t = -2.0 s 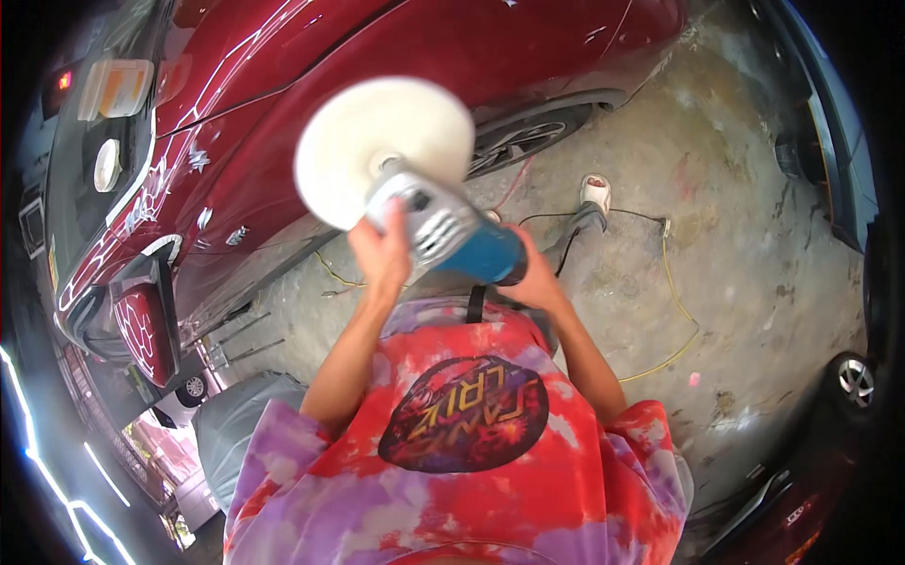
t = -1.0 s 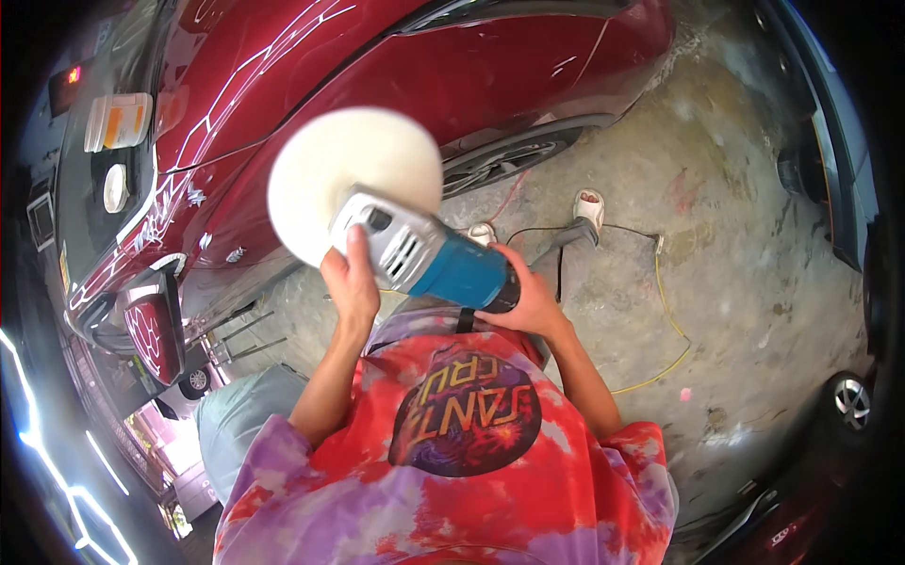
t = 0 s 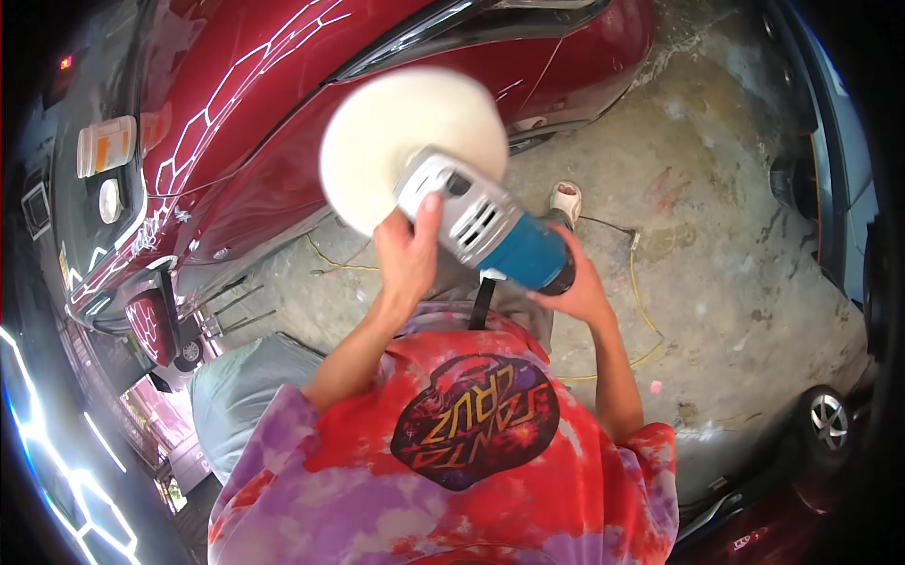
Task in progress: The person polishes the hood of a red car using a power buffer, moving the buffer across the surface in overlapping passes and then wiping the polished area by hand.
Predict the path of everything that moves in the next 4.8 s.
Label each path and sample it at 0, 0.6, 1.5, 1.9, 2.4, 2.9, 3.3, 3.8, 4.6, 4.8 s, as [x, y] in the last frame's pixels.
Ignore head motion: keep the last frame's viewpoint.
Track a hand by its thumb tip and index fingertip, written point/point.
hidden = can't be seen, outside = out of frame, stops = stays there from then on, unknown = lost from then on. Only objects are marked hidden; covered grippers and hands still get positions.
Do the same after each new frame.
teal power buffer with white pad: [455, 198] [527, 172] [506, 202] [533, 162] [325, 259] [276, 267] [246, 286] [232, 301] stops
left hand: [429, 198]/[429, 197] [529, 176]/[495, 201] [512, 202]/[490, 224] [519, 173]/[496, 182] [278, 268]/[303, 253] [242, 281]/[270, 261] [223, 299]/[241, 274] [227, 319]/[236, 290] stops
right hand: [532, 294]/[551, 225] [552, 290]/[573, 229] [566, 310]/[586, 247] [564, 292]/[589, 228] [425, 305]/[420, 227] [383, 337]/[341, 248] [319, 342]/[289, 255] [267, 327]/[240, 265] [263, 330]/[234, 264] [254, 331]/[226, 267]

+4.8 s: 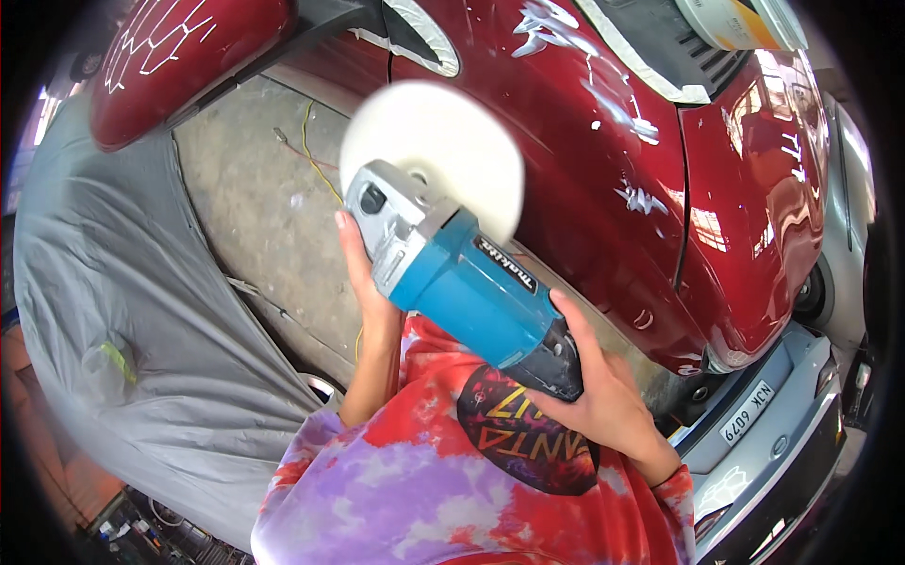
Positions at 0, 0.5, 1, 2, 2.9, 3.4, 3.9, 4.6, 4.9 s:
teal power buffer with white pad: [421, 237] [397, 216] [454, 257] [382, 219] [538, 284] [459, 235] [494, 263] [528, 304] [511, 279]
left hand: [337, 218]/[378, 190] [318, 200]/[366, 170] [355, 210]/[393, 184] [300, 200]/[350, 164] [479, 249]/[511, 241] [397, 208]/[422, 183] [487, 253]/[491, 240] [458, 269]/[475, 266] [429, 248]/[475, 240]
right hand: [533, 400]/[560, 293] [518, 381]/[543, 274] [553, 421]/[580, 328] [513, 364]/[526, 272] [570, 396]/[610, 343] [512, 333]/[552, 274] [508, 351]/[555, 300] [564, 412]/[614, 359] [564, 415]/[617, 353]

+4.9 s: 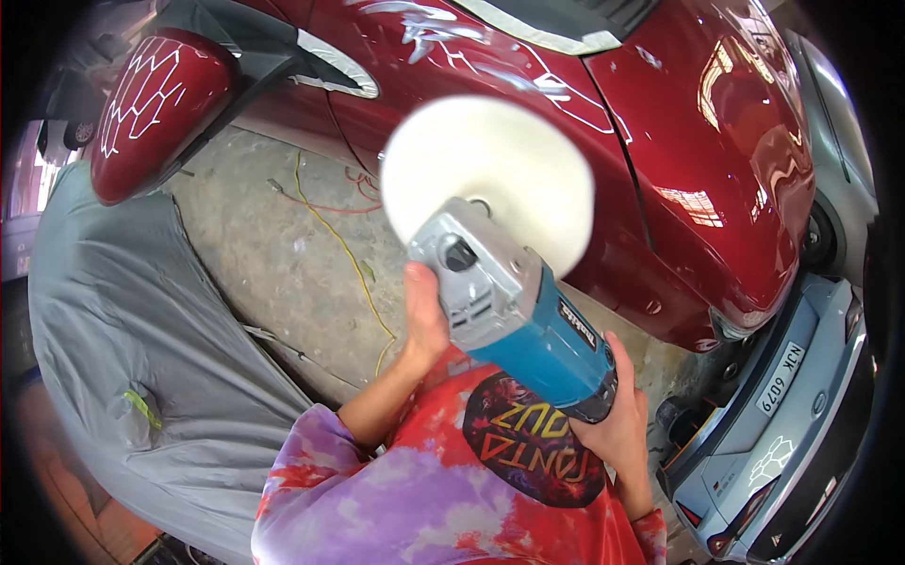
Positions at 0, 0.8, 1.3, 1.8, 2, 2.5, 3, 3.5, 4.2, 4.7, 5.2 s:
teal power buffer with white pad: [488, 275] [499, 259] [515, 284] [506, 295] [535, 303] [413, 265] [503, 281] [507, 102] [454, 89] [562, 199] [609, 320]
left hand: [404, 258]/[451, 245] [402, 240]/[476, 233] [428, 262]/[487, 254] [446, 270]/[479, 291] [477, 278]/[506, 286] [336, 243]/[393, 213] [411, 258]/[476, 247] [346, 99]/[483, 86] [333, 121]/[484, 76] [452, 193]/[551, 179] [556, 302]/[592, 317]
right hand: [571, 406]/[611, 330] [589, 436]/[648, 342] [594, 438]/[644, 356] [581, 412]/[614, 343] [591, 424]/[632, 358] [552, 416]/[577, 311] [610, 462]/[659, 348] unknown

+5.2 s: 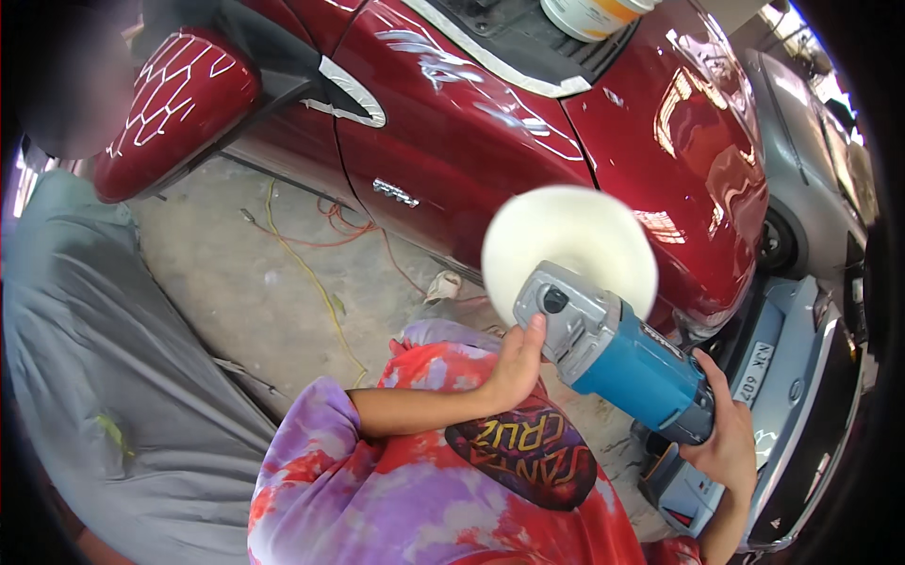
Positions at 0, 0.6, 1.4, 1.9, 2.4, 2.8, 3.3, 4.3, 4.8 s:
teal power buffer with white pad: [584, 325] [386, 263] [391, 154] [531, 217] [523, 201] [486, 187] [455, 199] [445, 157] [422, 130]
left hand: [537, 311]/[568, 327] [319, 233]/[347, 211] [334, 64]/[332, 97] [489, 130]/[465, 182] [460, 117]/[434, 132] [412, 101]/[406, 118] [379, 139]/[384, 141] [365, 125]/[389, 125] [334, 103]/[364, 97]
right hand: [688, 442]/[700, 353] [479, 387]/[501, 305] [467, 361]/[497, 257] [534, 421]/[588, 322] [545, 420]/[595, 316] [542, 423]/[581, 311] [541, 416]/[575, 307] [579, 359]/[605, 235] [585, 353]/[604, 221]

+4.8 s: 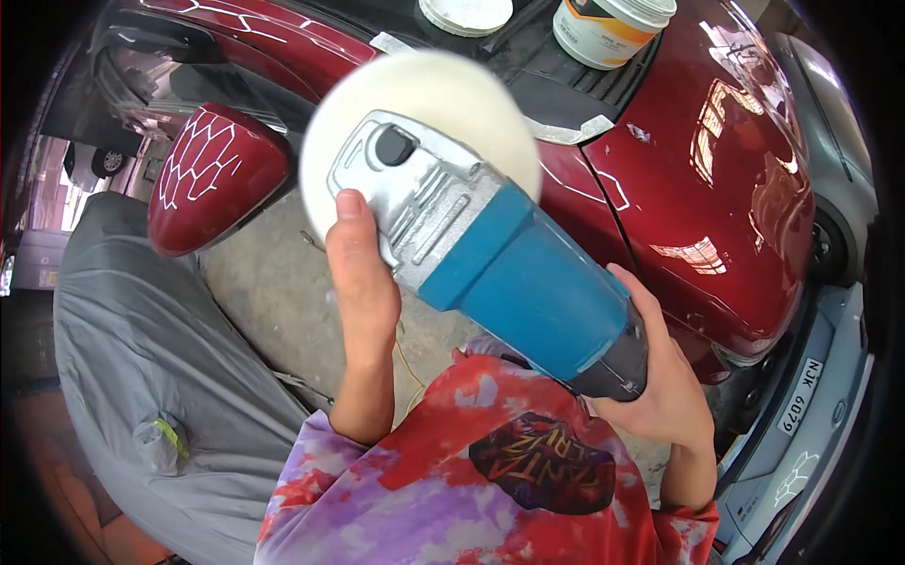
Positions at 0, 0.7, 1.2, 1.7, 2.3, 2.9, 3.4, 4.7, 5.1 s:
teal power buffer with white pad: [434, 212] [480, 209] [519, 243] [514, 272] [572, 278] [581, 259] [481, 193] [507, 315] [422, 235]
left hand: [349, 199]/[382, 171] [398, 200]/[452, 194] [443, 248]/[500, 225] [436, 280]/[514, 245] [512, 291]/[556, 272] [534, 275]/[552, 256] [431, 170]/[433, 220] [420, 296]/[445, 306] [337, 228]/[375, 192]
right hand: [595, 406]/[620, 278] [641, 390]/[660, 259] [716, 447]/[741, 288] [747, 500]/[768, 311] [755, 460]/[768, 304] [747, 416]/[748, 282] [584, 413]/[605, 293] [599, 471]/[630, 372] [600, 398]/[618, 276]

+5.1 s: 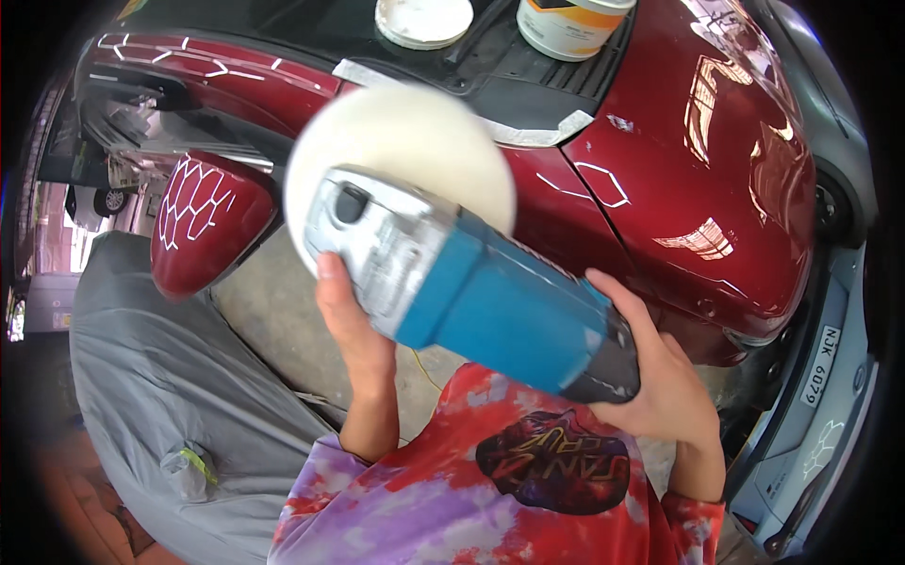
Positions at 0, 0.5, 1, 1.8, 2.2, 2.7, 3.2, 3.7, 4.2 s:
teal power buffer with white pad: [399, 254] [523, 319] [488, 280] [533, 283] [426, 195] [553, 332] [462, 266] [462, 277] [522, 269]
left hand: [317, 256]/[355, 214] [465, 334]/[496, 308] [425, 300]/[486, 261] [475, 288]/[494, 265] [356, 199]/[405, 181] [509, 324]/[519, 309] [356, 211]/[380, 194] [358, 214]/[389, 194] [418, 186]/[438, 177]
right hand: [601, 402]/[607, 274] [689, 459]/[694, 337] [721, 449]/[713, 279] [722, 418]/[707, 285] [665, 350]/[644, 204] [618, 502]/[662, 398] [544, 495]/[587, 359] [543, 499]/[575, 365] [561, 501]/[606, 372]

